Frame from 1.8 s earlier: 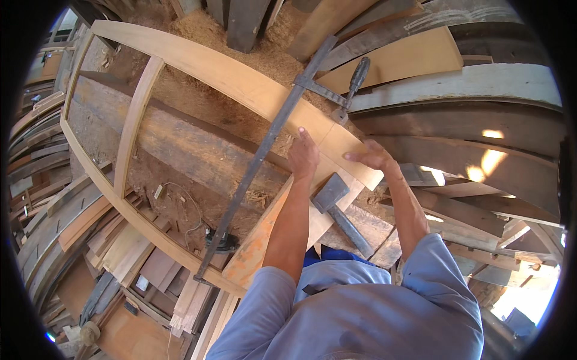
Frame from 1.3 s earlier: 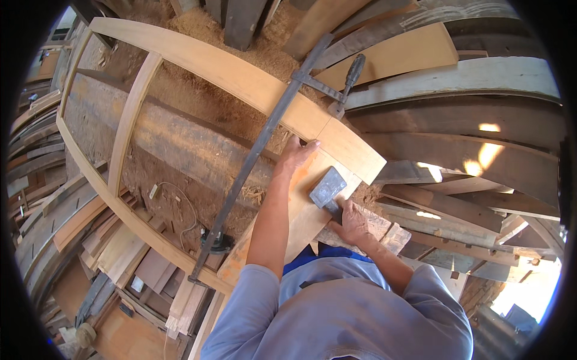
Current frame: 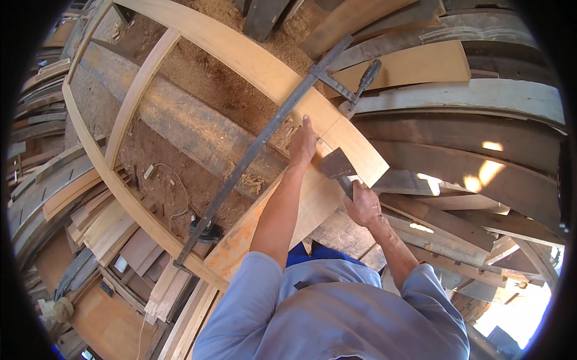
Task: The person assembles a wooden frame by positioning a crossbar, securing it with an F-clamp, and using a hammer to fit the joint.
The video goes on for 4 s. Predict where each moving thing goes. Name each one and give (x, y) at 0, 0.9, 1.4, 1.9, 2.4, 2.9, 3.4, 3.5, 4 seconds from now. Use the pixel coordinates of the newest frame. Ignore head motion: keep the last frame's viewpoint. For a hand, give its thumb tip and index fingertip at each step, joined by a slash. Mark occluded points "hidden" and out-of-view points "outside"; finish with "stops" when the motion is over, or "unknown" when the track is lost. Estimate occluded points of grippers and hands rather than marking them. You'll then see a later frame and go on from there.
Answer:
square-headed metal hammer: (344, 180) (326, 203) stops
long metal F-clamp: (256, 148) (262, 144) (264, 149) (262, 145) (264, 153) (264, 151) (268, 158) (266, 155) (246, 148)
left hand: (303, 117)/(308, 131) (307, 119)/(312, 141) (310, 119)/(314, 143) (314, 122)/(310, 144) (316, 120)/(312, 142) (314, 120)/(314, 142) (316, 121)/(312, 141) (316, 121)/(312, 140) (258, 203)/(237, 196)
right hand: (344, 199)/(353, 188) (373, 64)/(363, 65) (367, 65)/(366, 70) (373, 64)/(366, 65) (366, 65)/(365, 70) (371, 61)/(368, 65) (365, 65)/(364, 69) (365, 66)/(364, 72) (331, 214)/(342, 201)

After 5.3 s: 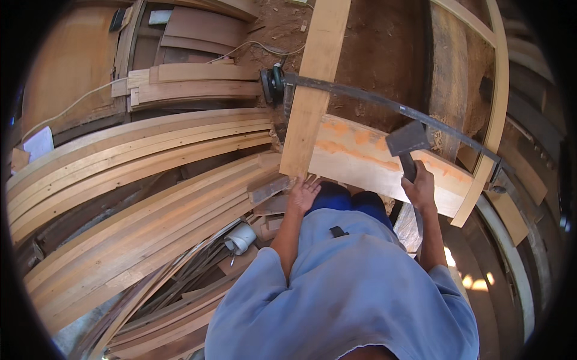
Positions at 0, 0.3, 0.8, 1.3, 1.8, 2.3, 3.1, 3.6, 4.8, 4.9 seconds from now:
square-headed metal hammer: (408, 164) (390, 130) (373, 119) (372, 117) (371, 113) (378, 124) (354, 162) (368, 166) (357, 168) (363, 168)
light wooden frame with crossbars: (464, 18) outside outside outside outside outside outside outside stops
left hand: (298, 173)/(308, 171) (310, 168)/(312, 161) (316, 170)/(311, 162) (321, 170)/(313, 161) (322, 170)/(313, 160) (318, 168)/(311, 159) (314, 168)/(307, 161) (312, 169)/(307, 160) (306, 168)/(305, 162) (295, 165)/(295, 161)
right hand: (406, 179)/(412, 165) (396, 144)/(396, 131) (385, 126)/(375, 113) (384, 123)/(374, 110) (387, 122)/(376, 110) (388, 134)/(381, 119) (361, 171)/(360, 155) (369, 179)/(372, 168) (363, 184)/(370, 171) (370, 183)/(377, 169)

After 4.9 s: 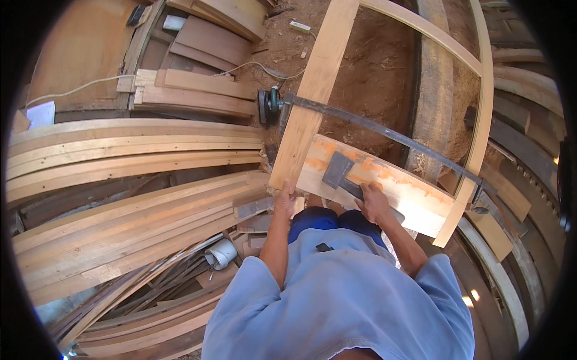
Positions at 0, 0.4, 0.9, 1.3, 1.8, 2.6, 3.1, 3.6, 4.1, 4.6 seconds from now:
square-headed metal hammer: (352, 186) (359, 191) (359, 191) (359, 191) (359, 191) (359, 191) (402, 220) (458, 251) (453, 263) (397, 218)
light wooden frame with crossbars: (428, 29) (422, 30) (410, 16) (408, 10) (399, 9) (424, 27) (435, 32) (433, 32) (429, 30) (431, 41)
long metal F-clamp: (388, 132) (388, 132) (401, 152) (403, 159) (385, 159) (393, 137) stops
left hand: (286, 180)/(287, 177) (268, 128)/(274, 132) (256, 120)/(259, 124) (248, 118)/(253, 124) (250, 121)/(250, 127) (268, 174)/(257, 182) (284, 177)/(294, 175) (284, 179)/(291, 176) (291, 183)/(297, 178) (298, 186)/(295, 180)
right hand: (357, 201)/(364, 189) (426, 209)/(432, 205) (477, 220)/(473, 213) (483, 212)/(481, 212) (477, 208)/(475, 210) (396, 210)/(404, 199) (407, 241)/(407, 235) (451, 268)/(453, 265) (445, 273)/(448, 272) (388, 242)/(395, 234)

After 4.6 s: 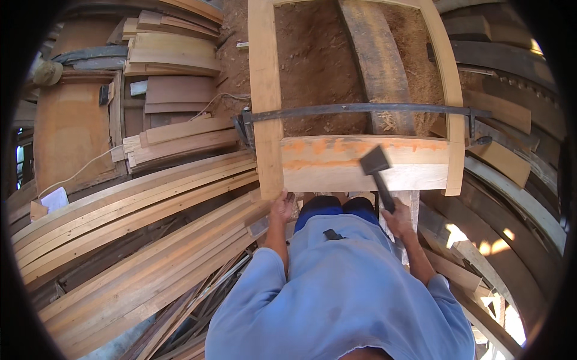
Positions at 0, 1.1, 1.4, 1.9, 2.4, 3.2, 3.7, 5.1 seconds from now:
square-headed metal hammer: (382, 184) (336, 184) (350, 174) (354, 169) (352, 171) (318, 237) (314, 232) (404, 214)
light wooden frame with crossbars: (347, 2) outside outside outside outside outside outside outside
left hand: (286, 189)/(283, 185) (292, 189)/(290, 189) (284, 188)/(279, 187) (285, 180)/(263, 178) (272, 182)/(265, 177) (303, 152)/(309, 132) (303, 151)/(306, 132) (290, 156)/(298, 130)
right hand: (383, 211)/(390, 202) (354, 209)/(355, 197) (372, 193)/(376, 180) (379, 185)/(385, 170) (365, 182)/(371, 171) (321, 226)/(318, 230) (328, 222)/(323, 221) (414, 208)/(410, 207)

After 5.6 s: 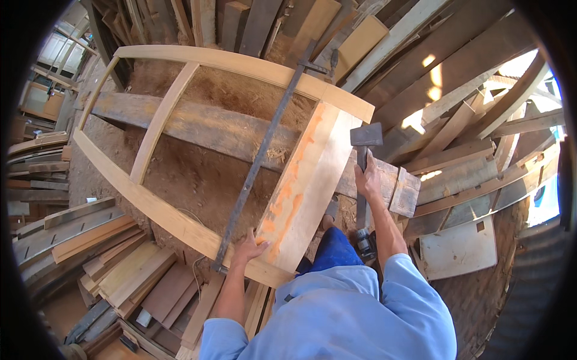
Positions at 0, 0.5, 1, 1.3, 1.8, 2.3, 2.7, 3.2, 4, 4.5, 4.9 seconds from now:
square-headed metal hammer: (363, 162) (359, 136) (332, 97) (310, 94) (310, 93) (315, 98) (363, 110) (404, 143) (375, 156) (375, 153) (388, 145)
light wooden frame with crossbars: (160, 120) (161, 116) (165, 109) (165, 108) (164, 111) (161, 113) (168, 105) (174, 100) stops
left hand: (270, 246)/(251, 231) (273, 245)/(252, 233) (298, 201)/(269, 183) (319, 184)/(283, 169) (320, 183)/(284, 169) (319, 183)/(284, 170) (313, 158)/(287, 148) (322, 115)/(310, 116) (319, 112)/(314, 113) stops
right hand: (358, 166)/(368, 154) (361, 153)/(363, 134) (346, 95)/(340, 93) (319, 88)/(318, 90) (312, 93)/(312, 93) (323, 97)/(321, 97) (368, 126)/(367, 125) (398, 137)/(398, 141) (370, 154)/(370, 159) (368, 153)/(368, 158) (384, 153)/(385, 157)

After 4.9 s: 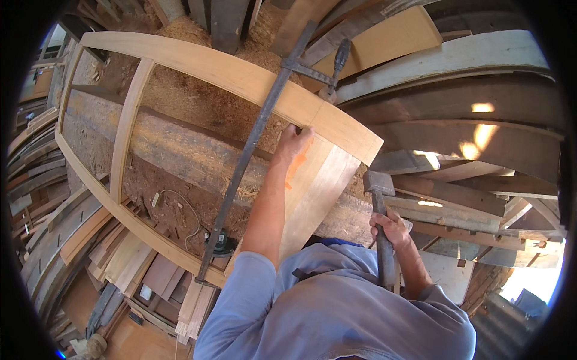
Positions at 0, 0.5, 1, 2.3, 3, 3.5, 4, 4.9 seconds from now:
square-headed metal hammer: (380, 214) (399, 214) (391, 199) (320, 206) (320, 206) (314, 199) (333, 165) (334, 161)
long metal F-clamp: (249, 148) (249, 148) (249, 148) (257, 141) (264, 138) (251, 139) stops
left hand: (311, 129)/(307, 124) (302, 123)/(294, 128) (287, 117)/(290, 120) (288, 120)/(297, 129) (296, 115)/(302, 125) (289, 111)/(295, 120) (278, 111)/(292, 110) (284, 110)/(294, 117)
right hand: (375, 213)/(375, 215) (397, 193)/(393, 201) (383, 194)/(381, 199) (342, 44)/(339, 48) (337, 57)/(340, 60) (321, 222)/(325, 203) (339, 184)/(344, 174) (341, 180)/(347, 170)

